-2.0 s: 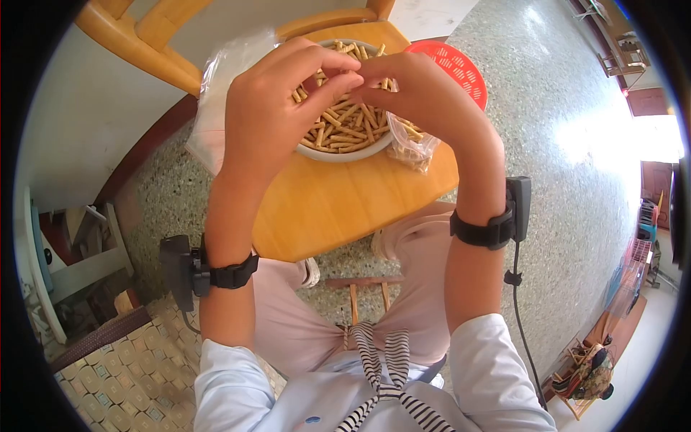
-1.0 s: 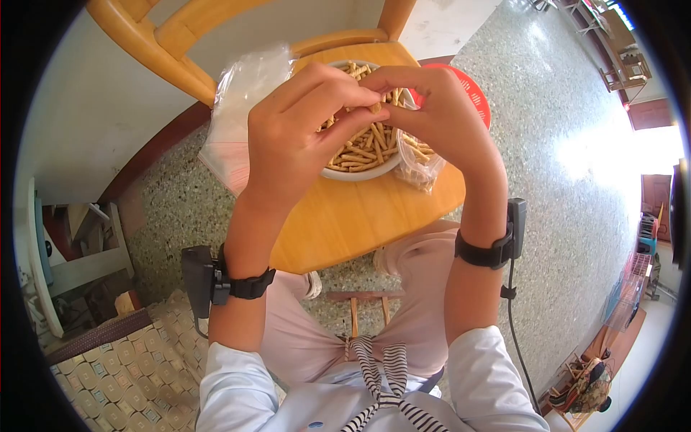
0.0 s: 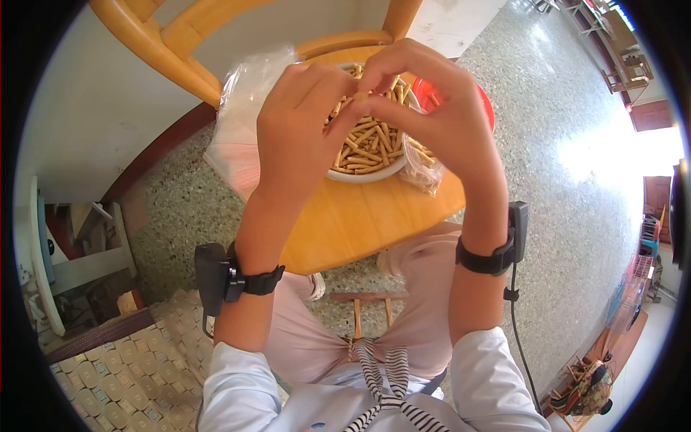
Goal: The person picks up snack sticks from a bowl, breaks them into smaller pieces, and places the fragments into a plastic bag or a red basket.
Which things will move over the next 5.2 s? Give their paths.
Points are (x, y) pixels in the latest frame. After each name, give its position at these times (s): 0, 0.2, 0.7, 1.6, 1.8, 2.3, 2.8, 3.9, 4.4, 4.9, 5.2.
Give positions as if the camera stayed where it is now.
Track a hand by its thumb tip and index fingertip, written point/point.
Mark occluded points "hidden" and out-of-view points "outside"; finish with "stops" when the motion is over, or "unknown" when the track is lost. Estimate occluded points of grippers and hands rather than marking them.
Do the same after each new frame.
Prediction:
clear plastic bag of snack sticks: (422, 168) (422, 168) (422, 168) (422, 168) (422, 168) (422, 168) (422, 168) (422, 168) (422, 168) (422, 168) (437, 162)
tan snack stick: (361, 97) (347, 103) (379, 88) hidden hidden hidden hidden hidden hidden hidden hidden
tan snack stick: hidden hidden hidden hidden hidden hidden hidden (372, 77) (353, 81) hidden hidden
left hand: (359, 106)/(351, 89) (352, 109)/(348, 91) (381, 108)/(362, 102) (390, 128)/(381, 119) (379, 156)/(386, 148) (375, 160)/(382, 150) (371, 116)/(364, 108) (357, 93)/(346, 80) (363, 91)/(349, 80) (403, 108)/(392, 106) (421, 143)/(417, 134)
right hand: (360, 107)/(367, 87) (350, 113)/(357, 93) (387, 86)/(390, 73) (437, 60)/(434, 54) (423, 61)/(422, 56) (399, 67)/(400, 63) (406, 78)/(396, 61) (387, 82)/(391, 67) (354, 92)/(358, 75) (425, 103)/(431, 97) (434, 125)/(439, 122)

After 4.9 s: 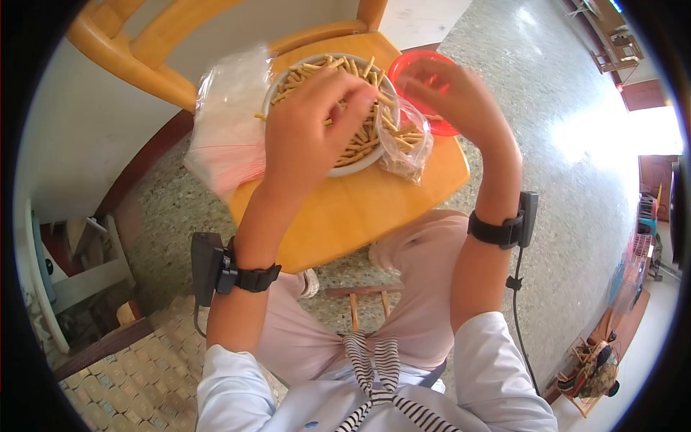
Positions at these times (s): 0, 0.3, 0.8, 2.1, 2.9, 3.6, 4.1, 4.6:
clear plastic bag of snack sticks: (405, 143) (410, 145) (415, 143) (395, 164) stops
tan snack stick: hidden hidden hidden hidden hidden hidden (324, 82) (327, 68)
left hand: (370, 93)/(359, 92) (397, 129)/(392, 119) (390, 113)/(379, 78) (318, 186)/(326, 166) (279, 148)/(293, 127) (323, 117)/(318, 93) (326, 90)/(320, 39) (327, 85)/(320, 68)
right hand: (398, 87)/(407, 80) (412, 109)/(417, 107) (416, 93)/(420, 97) (470, 76)/(482, 76) (329, 152)/(322, 134) (312, 128)/(320, 115) (316, 106)/(323, 100) (325, 82)/(329, 68)

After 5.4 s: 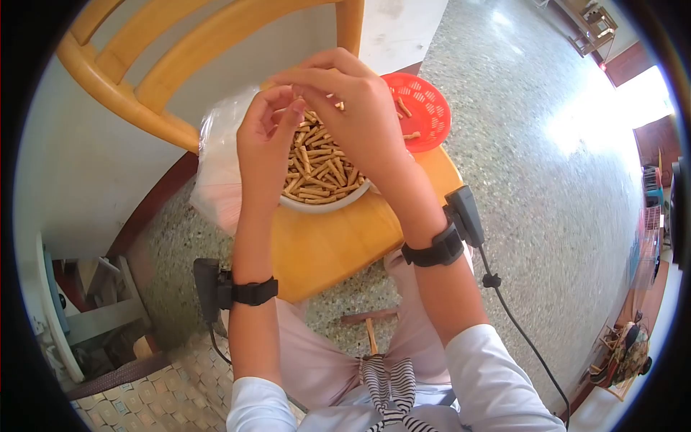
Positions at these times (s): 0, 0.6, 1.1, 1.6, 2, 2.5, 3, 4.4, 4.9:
clear plastic bag of snack sticks: (381, 181) (381, 181) (381, 181) (381, 181) (381, 181) (381, 181) (381, 181) (389, 170) (390, 159)
tan snack stick: (304, 99) (303, 99) (398, 127) stops
tan snack stick: hidden hidden hidden hidden (316, 111) (291, 105) (296, 101) hidden hidden
left hand: (299, 99)/(295, 92) (302, 105)/(298, 83) (297, 152)/(303, 138) (301, 139)/(298, 133) (299, 121)/(295, 104) (292, 112)/(289, 99) (288, 110)/(287, 93) (372, 158)/(373, 141) (375, 139)/(358, 94)
right hand: (298, 91)/(288, 82) (320, 111)/(321, 99) (395, 105)/(408, 108) (322, 132)/(328, 122) (323, 121)/(319, 112) (289, 122)/(299, 105) (310, 112)/(314, 104) (373, 133)/(384, 127) (391, 114)/(391, 109)

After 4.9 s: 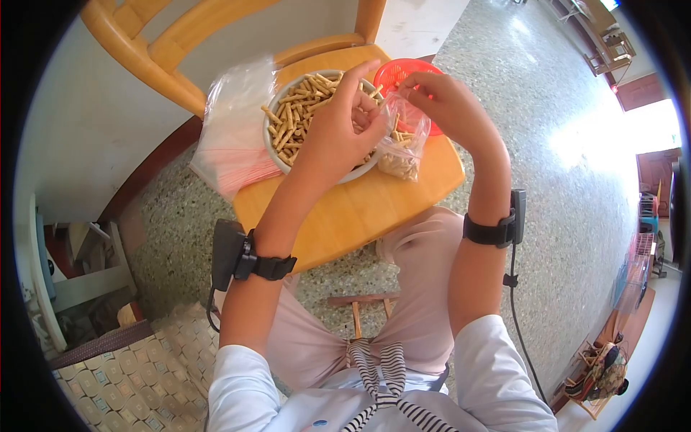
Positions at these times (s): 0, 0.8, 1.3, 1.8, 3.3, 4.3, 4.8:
left hand: (389, 116)/(377, 72) (321, 139)/(316, 124) (321, 103)/(320, 90) (331, 85)/(328, 80) (405, 145)/(408, 127) (371, 132)/(371, 122) (351, 118)/(349, 111)
right hand: (406, 96)/(406, 92) (328, 113)/(330, 111) (317, 94)/(322, 79) (328, 76)/(322, 53) (411, 108)/(409, 106) (370, 102)/(373, 101) (351, 90)/(353, 92)

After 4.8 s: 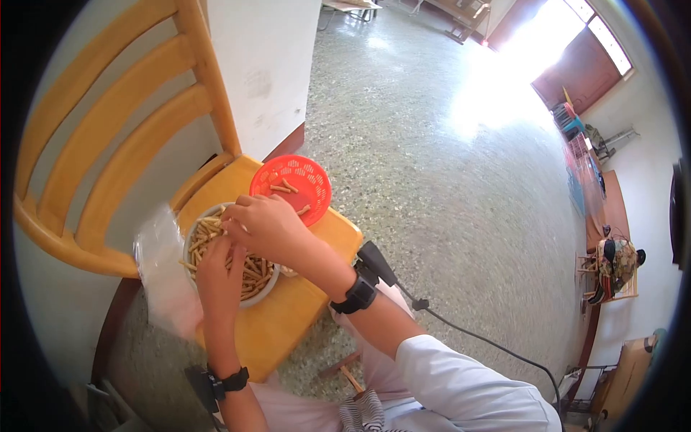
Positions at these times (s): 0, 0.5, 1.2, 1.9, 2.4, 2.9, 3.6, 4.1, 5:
left hand: (240, 246)/(237, 239) (341, 291)/(321, 259) (349, 287)/(336, 261) (347, 279)/(346, 270) (343, 282)/(345, 272) (344, 286)/(342, 273) (337, 300)/(334, 284) (347, 300)/(341, 275) (332, 282)/(340, 267)
right hand: (229, 227)/(232, 223) (228, 235)/(234, 235) (234, 213)/(238, 212) (230, 169)/(231, 166) (202, 195)/(200, 190) (206, 206)/(208, 199) (193, 315)/(200, 309) (202, 396)/(206, 400) (157, 199)/(147, 213)

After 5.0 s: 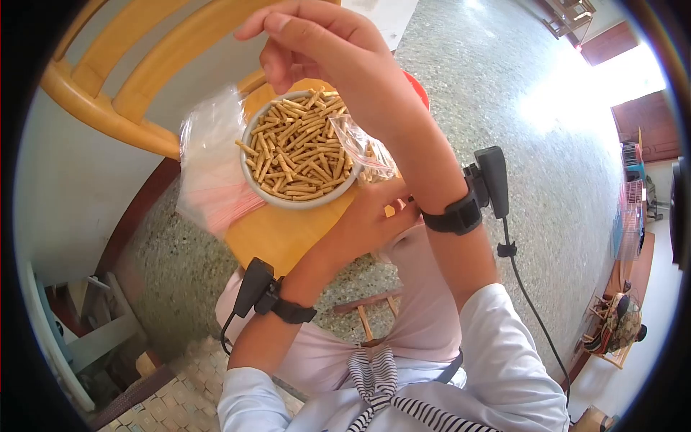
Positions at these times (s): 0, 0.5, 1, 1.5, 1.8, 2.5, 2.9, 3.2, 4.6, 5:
left hand: (420, 208)/(432, 195) (411, 214)/(430, 200) (405, 215)/(423, 204) (430, 209)/(438, 200) (425, 225)/(437, 212) (432, 214)/(432, 204) (444, 203)/(419, 170) (444, 193)/(430, 153) (441, 207)/(423, 140) (448, 204)/(428, 157)
right hand: (266, 30)/(236, 52) outside outside unknown

